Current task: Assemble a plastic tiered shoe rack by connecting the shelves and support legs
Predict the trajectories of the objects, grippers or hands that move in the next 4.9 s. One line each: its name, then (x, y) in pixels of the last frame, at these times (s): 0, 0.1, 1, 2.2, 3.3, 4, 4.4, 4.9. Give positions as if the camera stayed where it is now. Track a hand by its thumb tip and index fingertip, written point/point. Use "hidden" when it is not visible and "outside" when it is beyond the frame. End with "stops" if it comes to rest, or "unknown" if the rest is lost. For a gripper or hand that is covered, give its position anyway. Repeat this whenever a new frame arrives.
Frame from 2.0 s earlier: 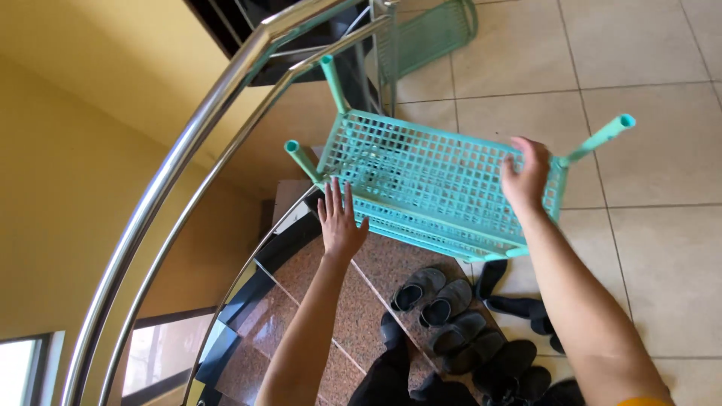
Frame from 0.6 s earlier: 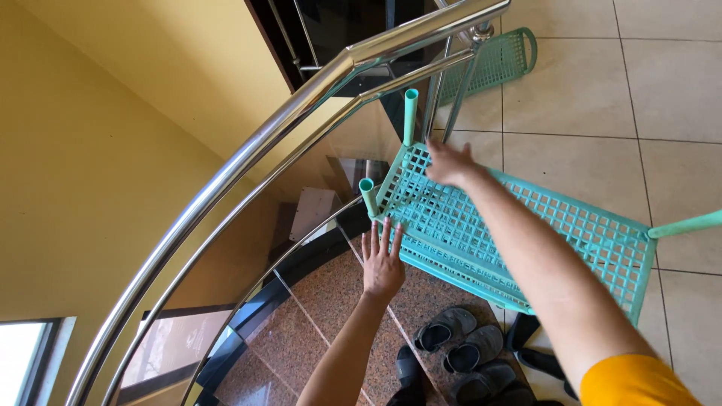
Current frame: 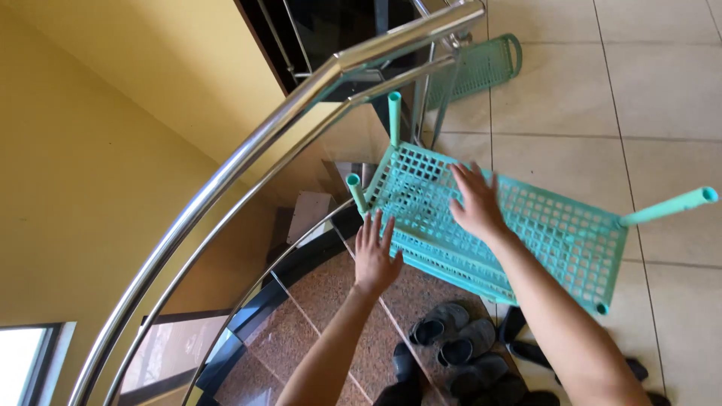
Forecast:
turquoise tiered shoe rack frame: (496, 228) (496, 228) (502, 202) (510, 189) (417, 249) stops
left hand: (399, 253)/(394, 217) (391, 241)/(386, 230) (387, 192)/(377, 187) (459, 203)/(457, 184) (557, 222)/(541, 216) (587, 156)/(573, 144) (591, 80)/(574, 57) (616, 28)/(588, 10)
right hand: (452, 202)/(450, 165) (476, 226)/(475, 193) (606, 274)/(626, 258) (616, 256)/(630, 247) (663, 248)/(651, 242) (653, 116)/(633, 113) (662, 53)/(646, 42) outside

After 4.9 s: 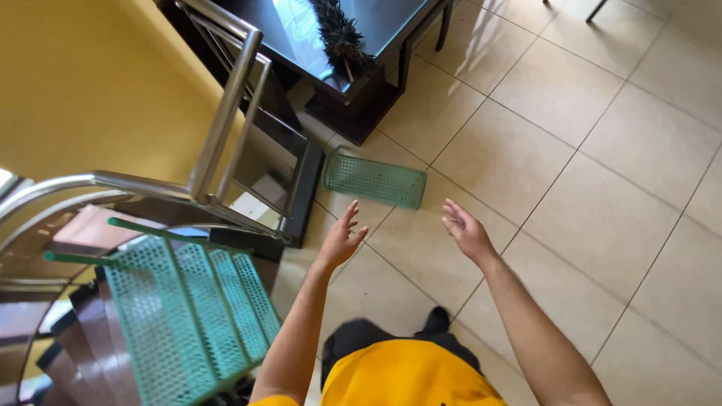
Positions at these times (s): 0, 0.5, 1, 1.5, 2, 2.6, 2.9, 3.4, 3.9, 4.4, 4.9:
green mesh shelf with loop handles: (376, 180) (376, 180) (376, 180) (376, 180) (422, 174) (487, 176) (484, 215) (437, 248) (390, 285) (353, 362) outside
left hand: (365, 232)/(356, 202) (438, 225)/(428, 201) (457, 224)/(445, 211) (460, 211)/(449, 200) (459, 208)/(449, 203) (442, 231)/(429, 222) (408, 270)/(392, 269) (384, 348)/(365, 379) outside outside outside
right hand: (443, 221)/(447, 199) (493, 204)/(492, 195) (485, 238)/(483, 234) (475, 212)/(476, 209) (460, 203)/(462, 205) (497, 182)/(498, 186) (501, 203)/(500, 207) (468, 178)/(459, 186) (442, 201)/(432, 211) (396, 273)/(389, 280) (301, 299)/(301, 309)

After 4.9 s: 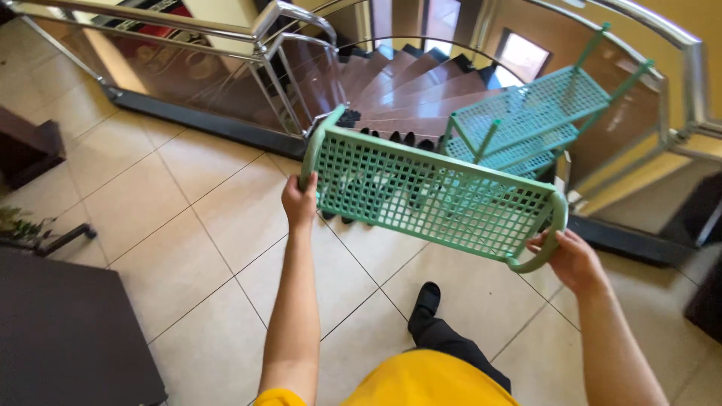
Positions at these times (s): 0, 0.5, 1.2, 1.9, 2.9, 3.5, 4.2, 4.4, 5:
green mesh shelf with loop handles: (432, 196) (379, 96) (363, 33) outside outside outside outside outside outside
left hand: (314, 173)/(307, 187) (319, 81)/(305, 84) (307, 22)/(297, 24) (296, 11)/(294, 21) outside outside outside outside outside
right hand: (556, 233)/(543, 233) (469, 193)/(476, 185) (446, 137)/(444, 123) (474, 54)/(491, 40) (513, 19)/(522, 18) (524, 27)/(533, 21) (523, 27)/(529, 25) (528, 25)/(534, 23) (544, 18)/(551, 20)

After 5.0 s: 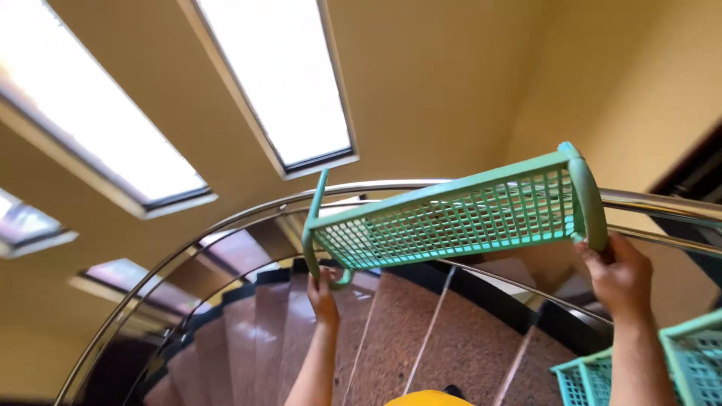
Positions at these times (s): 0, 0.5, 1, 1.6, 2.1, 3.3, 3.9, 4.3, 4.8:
green mesh shelf with loop handles: (451, 217) (554, 216) (575, 234) (684, 188) outside outside outside outside outside
left hand: (322, 270)/(328, 271) (432, 252)/(415, 262) (628, 215)/(654, 192) (697, 164)/(712, 142) (708, 121)/(714, 97) outside outside outside outside
right hand: (579, 246)/(586, 241) (662, 228)/(684, 220) (666, 238)/(686, 230) (711, 353)/outside (617, 404)/(615, 395) outside outside outside outside

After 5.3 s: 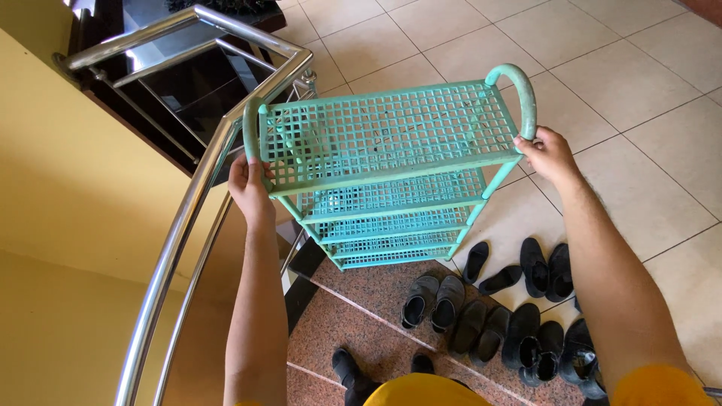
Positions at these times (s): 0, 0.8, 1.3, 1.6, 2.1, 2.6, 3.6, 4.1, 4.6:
turquoise tiered shoe rack frame: (389, 217) (385, 241) (384, 256) (387, 253) (392, 254) (405, 249) (400, 253) stops
green mesh shelf with loop handles: (386, 138) (368, 169) (322, 196) (310, 200) (309, 202) (310, 199) (365, 184) (367, 183) (373, 181)
left hand: (253, 158)/(254, 155) (220, 192)/(222, 190) (180, 228)/(182, 230) (170, 226)/(174, 225) (169, 226)/(175, 223) (184, 204)/(162, 198) (452, 176)/(445, 183) (447, 172)/(445, 176) (450, 166)/(450, 171)
right hand: (518, 140)/(519, 138) (517, 117)/(503, 121) (443, 157)/(449, 135) (437, 155)/(441, 144) (432, 161)/(435, 155) (451, 150)/(439, 154) (423, 161)/(424, 147) stops

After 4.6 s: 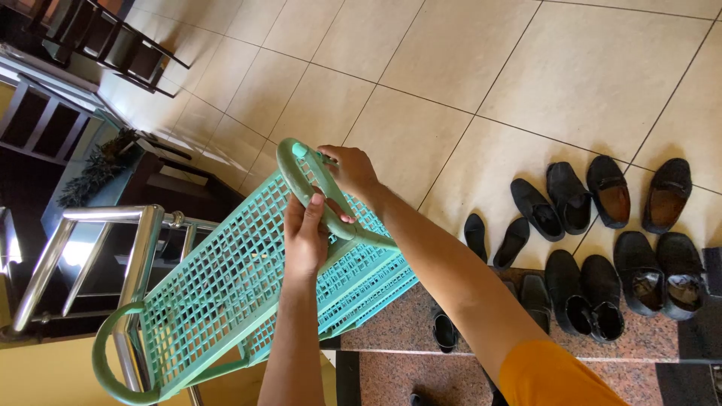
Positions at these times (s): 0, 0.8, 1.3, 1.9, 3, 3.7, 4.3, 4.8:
turquoise tiered shoe rack frame: (347, 291) (347, 290) (353, 275) (360, 268) (343, 260) (343, 260) (327, 266) (319, 271)
green mesh shelf with loop handles: (231, 288) (227, 289) (225, 287) (252, 257) (257, 218) (291, 187) (266, 216) (254, 225)
left hand: (315, 193)/(325, 192) (308, 202)/(317, 198) (315, 194)/(321, 189) (358, 151)/(361, 152) (408, 116)/(402, 119) (242, 255)/(223, 251) (249, 296)/(226, 284) (242, 283)/(226, 274)
right hand: (326, 167)/(316, 152) (317, 168)/(301, 151) (343, 160)/(333, 135) (422, 221)/(408, 208) (453, 186)/(447, 162) (366, 187)/(356, 179) (182, 294)/(178, 269) (188, 294)/(179, 267)

